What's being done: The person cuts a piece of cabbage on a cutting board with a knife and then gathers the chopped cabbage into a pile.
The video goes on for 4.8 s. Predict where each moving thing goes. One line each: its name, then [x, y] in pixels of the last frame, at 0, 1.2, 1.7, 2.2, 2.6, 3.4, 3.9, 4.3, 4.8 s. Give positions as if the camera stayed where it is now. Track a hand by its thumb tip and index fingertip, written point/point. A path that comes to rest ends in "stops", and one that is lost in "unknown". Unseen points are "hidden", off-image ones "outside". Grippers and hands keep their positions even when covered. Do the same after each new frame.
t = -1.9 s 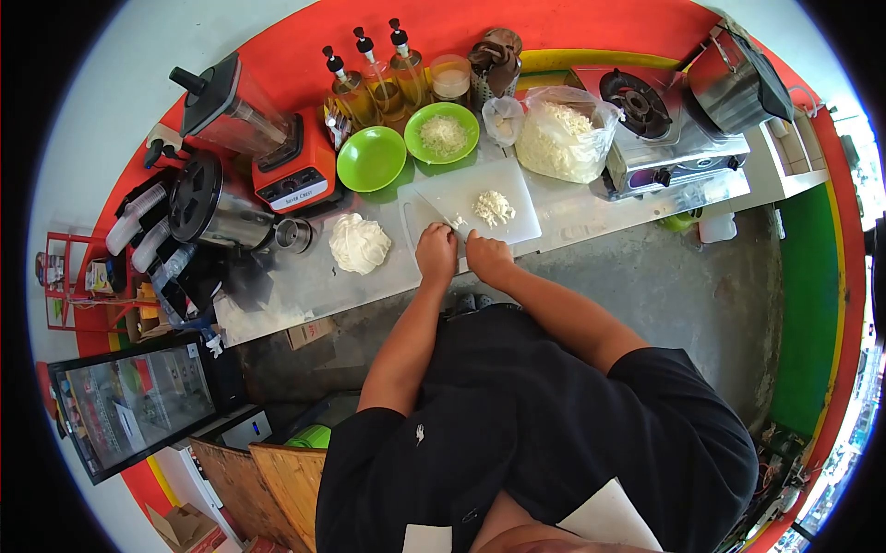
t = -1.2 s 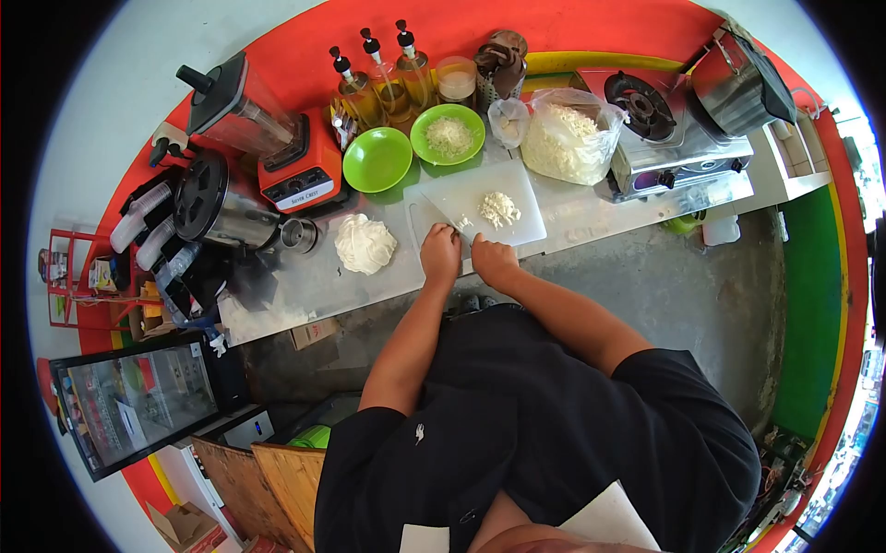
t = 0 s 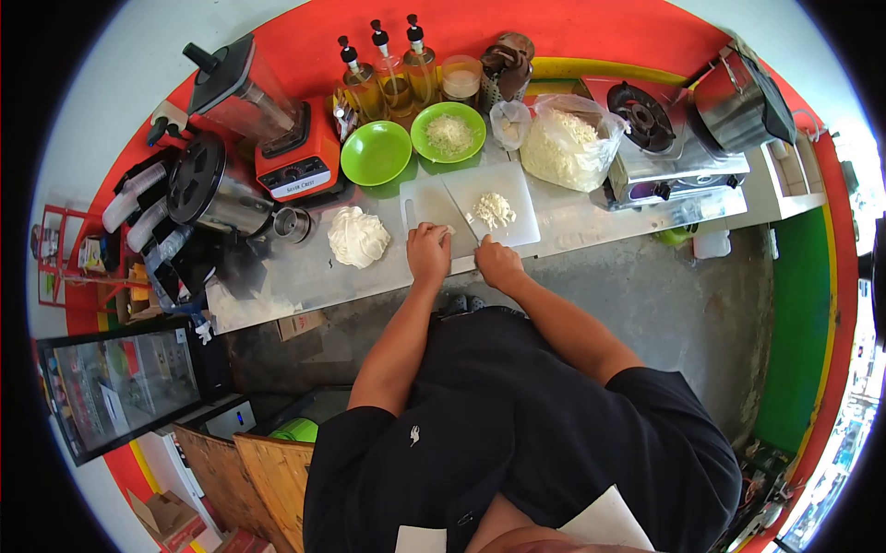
kitchen knife: [464, 217] [456, 226] [470, 249] [474, 253] [488, 263] [490, 237] [484, 235] stops
left hand: [447, 237]/[445, 229] [455, 234]/[449, 226] [452, 237]/[453, 232] [455, 233]/[453, 236] [453, 234]/[452, 237] [459, 241]/[454, 223] [443, 237]/[429, 238] [468, 246]/[459, 236] [462, 235]/[453, 228]
right hand: [475, 252]/[488, 250] [471, 257]/[484, 255] [492, 287]/[495, 273] [503, 297]/[502, 280] [529, 305]/[523, 288] [515, 270]/[529, 264] [508, 263]/[520, 257] stops

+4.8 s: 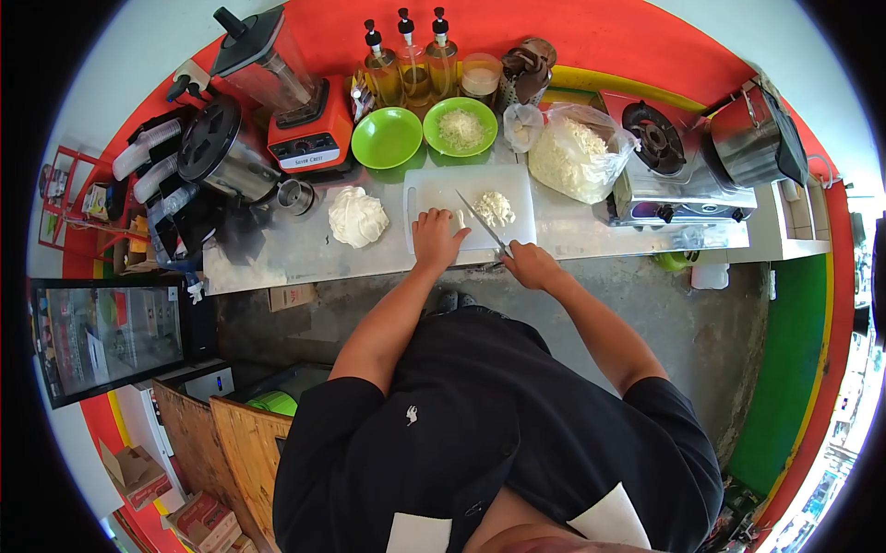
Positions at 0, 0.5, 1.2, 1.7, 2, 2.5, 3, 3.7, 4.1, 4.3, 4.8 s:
kitchen knife: [486, 227] [480, 231] [476, 232] [469, 234] [465, 230] [463, 229] [462, 228] stops
left hand: [459, 229]/[451, 220] [439, 229]/[446, 221] [452, 231]/[453, 227] [445, 235]/[454, 228] [443, 229]/[447, 227] [445, 231]/[445, 231] [443, 234]/[446, 234] stops
right hand: [503, 260]/[515, 256] [499, 267]/[511, 262] [490, 267]/[502, 266] [482, 268]/[494, 267] [479, 264]/[491, 263] [475, 266]/[488, 265] [473, 260]/[487, 259] stops

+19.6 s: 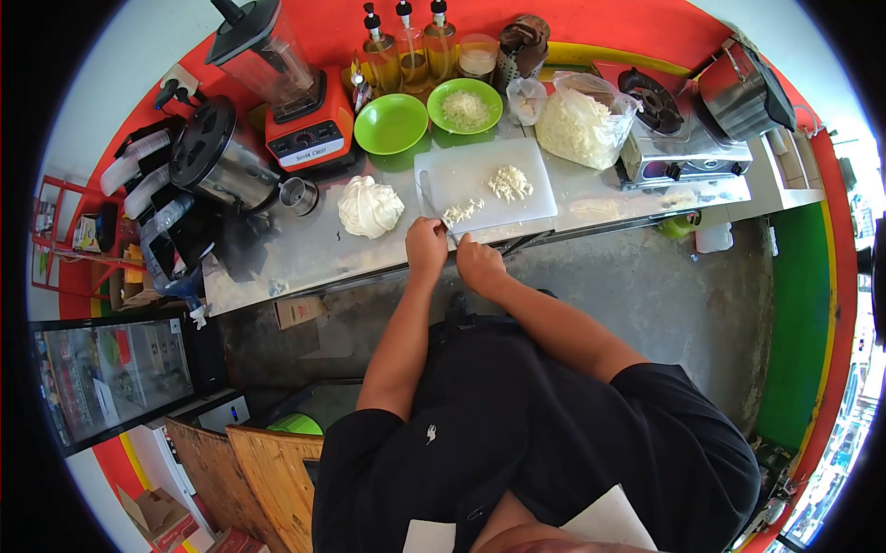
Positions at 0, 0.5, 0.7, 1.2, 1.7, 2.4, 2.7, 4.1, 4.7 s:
kitchen knife: [443, 221] [441, 221] [440, 214] [496, 189] [476, 203] [475, 210] [473, 204] [470, 204] [465, 204]
small piece of cabbage: [444, 228] [441, 226] [442, 224] [455, 215] [468, 205] [470, 205] [468, 205] [466, 208] [462, 211]
left hand: [441, 228]/[440, 228] [441, 230]/[441, 225] [441, 226]/[440, 224] [466, 201]/[466, 201] [469, 213]/[470, 208] [469, 212]/[468, 204] [468, 212]/[468, 205] [464, 216]/[464, 211] [462, 217]/[460, 212]
right hand: [466, 259]/[470, 250] [468, 249]/[473, 245] [467, 244]/[474, 240] [512, 224]/[522, 224] [493, 239]/[503, 237] [492, 250]/[502, 247] [497, 240]/[501, 236] [491, 240]/[494, 240] [487, 241]/[492, 237]

